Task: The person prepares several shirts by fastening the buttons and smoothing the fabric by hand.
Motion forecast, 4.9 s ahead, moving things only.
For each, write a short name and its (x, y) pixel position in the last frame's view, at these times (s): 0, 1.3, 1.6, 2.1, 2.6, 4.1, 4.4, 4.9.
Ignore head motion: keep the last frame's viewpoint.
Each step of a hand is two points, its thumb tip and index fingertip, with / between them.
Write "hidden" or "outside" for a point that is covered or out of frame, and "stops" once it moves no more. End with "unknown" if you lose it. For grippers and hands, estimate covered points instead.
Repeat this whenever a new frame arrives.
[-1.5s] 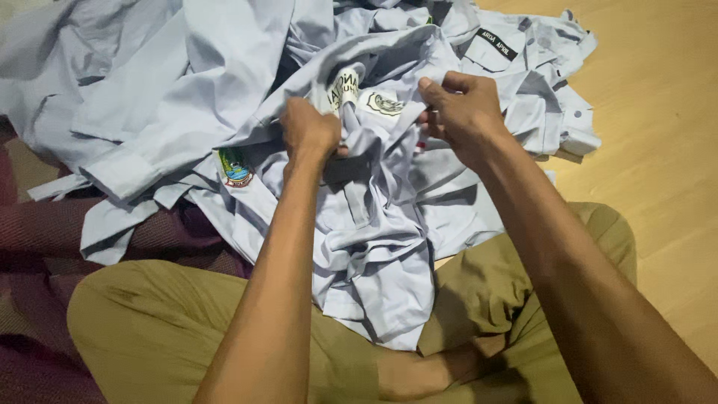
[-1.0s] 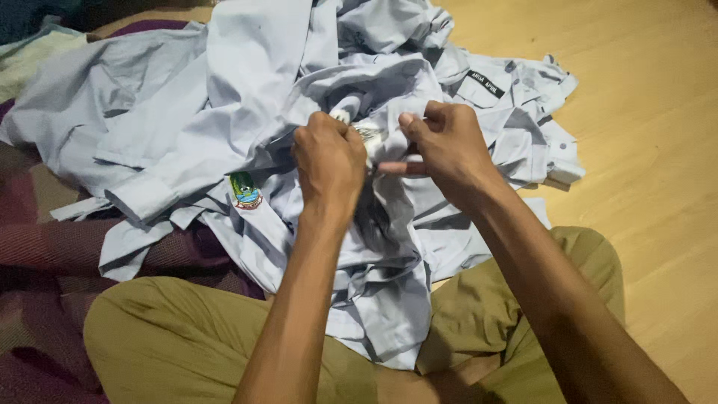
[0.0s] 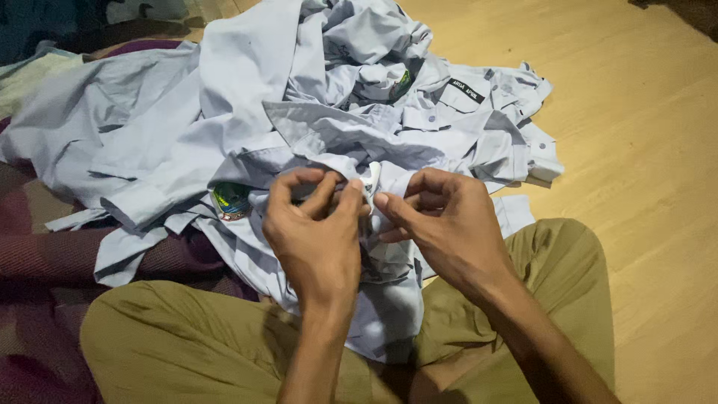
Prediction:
pale blue uniform shirt with patches: (368, 219) (363, 232) (376, 231) (366, 228) (365, 228) (376, 222) (385, 234) (383, 236)
left hand: (356, 185)/(324, 174) (358, 212)/(336, 204) (376, 205)/(379, 185) (339, 185)/(357, 202) (386, 224)/(385, 242) (368, 183)/(367, 170) (383, 193)/(386, 195) (385, 201)/(392, 204)
right hand: (376, 197)/(392, 211) (370, 205)/(380, 197) (390, 191)/(393, 181) (379, 186)/(402, 184) (382, 251)/(389, 253) (404, 164)/(409, 191) (384, 183)/(398, 191) (383, 185)/(394, 192)

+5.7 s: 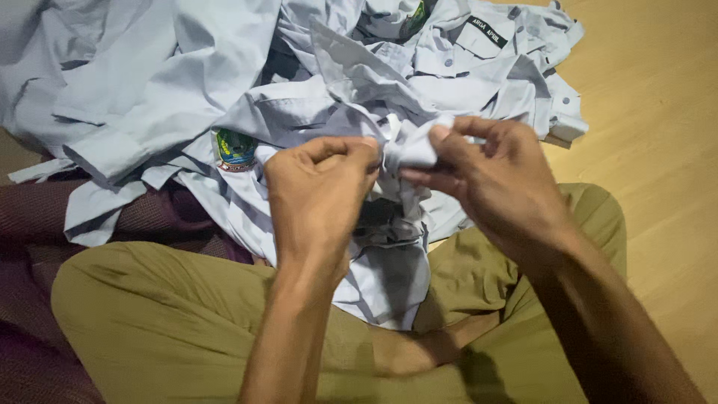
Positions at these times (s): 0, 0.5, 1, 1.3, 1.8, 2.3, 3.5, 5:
pale blue uniform shirt with patches: (387, 191) (388, 190) (396, 199) (396, 197) (400, 198) (394, 203) (372, 190) (365, 196)
left hand: (375, 147)/(375, 149) (378, 142)/(380, 151) (392, 149)/(398, 155) (392, 148)/(397, 158) (391, 169)/(403, 175) (389, 158)/(385, 197) (342, 79)/(323, 161) (290, 150)/(311, 158)
right hand: (429, 129)/(417, 148) (428, 119)/(437, 135) (403, 141)/(410, 161) (403, 152)/(406, 163) (404, 175)/(407, 187) (391, 172)/(397, 185) (430, 135)/(432, 132) (485, 130)/(465, 156)

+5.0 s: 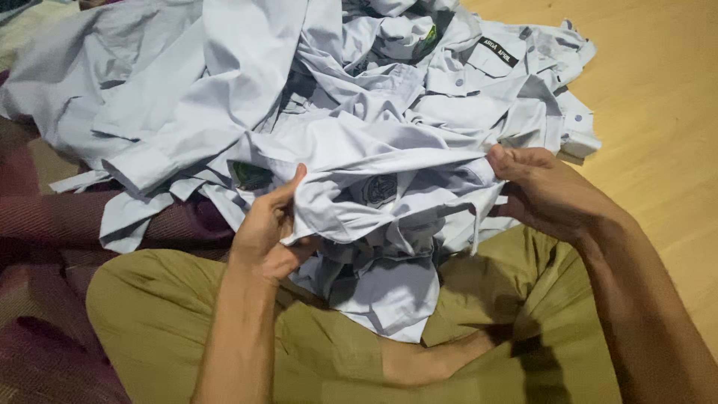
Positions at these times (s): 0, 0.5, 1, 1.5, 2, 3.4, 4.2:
pale blue uniform shirt with patches: (376, 211) (372, 216) (382, 207) (388, 216) (400, 213) (404, 209) (421, 211)
left hand: (307, 167)/(326, 175) (329, 166)/(313, 184) (372, 151)/(309, 143) (380, 158)/(394, 170) (393, 154)/(382, 149) (398, 209)/(404, 131) (401, 172)/(399, 137)
right hand: (491, 150)/(472, 174) (435, 162)/(428, 145) (417, 175)/(466, 137) (387, 170)/(401, 156) (399, 155)/(407, 163) (457, 120)/(448, 154) (442, 163)/(449, 164)

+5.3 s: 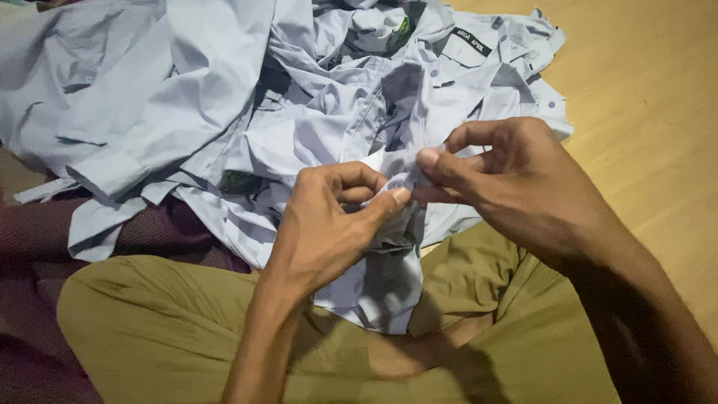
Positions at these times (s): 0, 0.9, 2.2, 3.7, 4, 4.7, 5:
pale blue uniform shirt with patches: (376, 196) (381, 197) (394, 204) (395, 209) (394, 210) (388, 209) (377, 206)
left hand: (404, 191)/(392, 210) (391, 147)/(384, 174) (392, 145)/(393, 174) (396, 161)/(398, 186) (400, 165)/(397, 188) (391, 164)/(385, 202) (382, 156)/(387, 164)
right hand: (421, 156)/(435, 182) (451, 127)/(485, 166) (406, 152)/(420, 174) (423, 160)/(416, 171) (415, 177)/(434, 185) (390, 175)/(394, 175) (386, 186)/(393, 159)

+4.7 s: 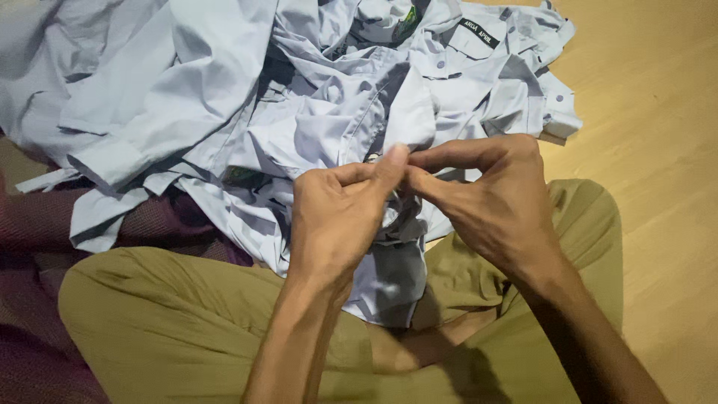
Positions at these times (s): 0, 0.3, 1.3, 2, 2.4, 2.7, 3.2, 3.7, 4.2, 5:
pale blue uniform shirt with patches: (395, 200) (383, 197) (404, 198) (395, 198) (384, 200) (385, 200) (393, 194) (385, 194) (369, 197) (365, 222)
left hand: (398, 153)/(392, 193) (389, 145)/(394, 154) (390, 140)/(398, 176) (387, 143)/(378, 181) (384, 150)/(366, 184) (376, 164)/(352, 186) (390, 157)/(389, 175) (394, 156)/(354, 179) (380, 155)/(392, 144) (359, 175)/(364, 195)
right hand: (397, 164)/(401, 165) (393, 175)/(400, 148) (401, 158)/(408, 179) (403, 154)/(401, 168) (393, 154)/(403, 169) (399, 150)/(395, 165) (408, 153)/(419, 175) (405, 162)/(415, 153) (398, 157)/(396, 141) (382, 183)/(396, 183)

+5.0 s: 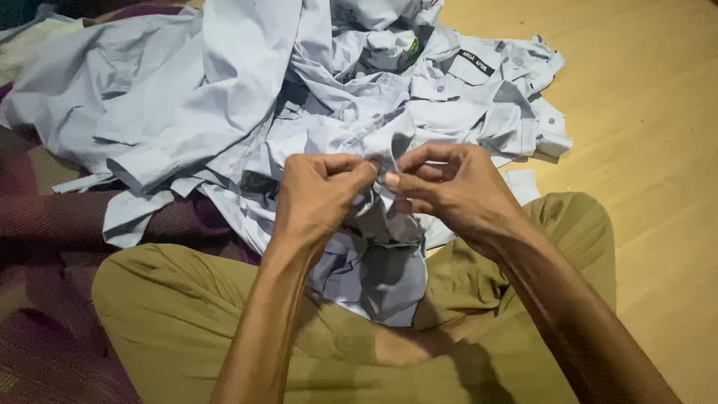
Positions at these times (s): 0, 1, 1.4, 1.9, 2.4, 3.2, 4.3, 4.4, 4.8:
pale blue uniform shirt with patches: (372, 213) (382, 182) (415, 194) (396, 199) (399, 199) (389, 183) (344, 166) (327, 189) (315, 203)
left hand: (369, 172)/(372, 189) (351, 98)/(350, 62) (380, 137)/(388, 132) (326, 127)/(344, 116) (354, 140)/(353, 111) (335, 146)/(323, 151) (301, 97)/(281, 87) (265, 99)/(239, 114) (245, 159)/(198, 184)
right hand: (388, 179)/(400, 180) (453, 70)/(433, 55) (502, 126)/(504, 102) (488, 148)/(488, 120) (483, 112)/(472, 83) (469, 115)/(472, 115) (413, 180)/(411, 90) (404, 205)/(410, 144) (411, 205)/(416, 186)

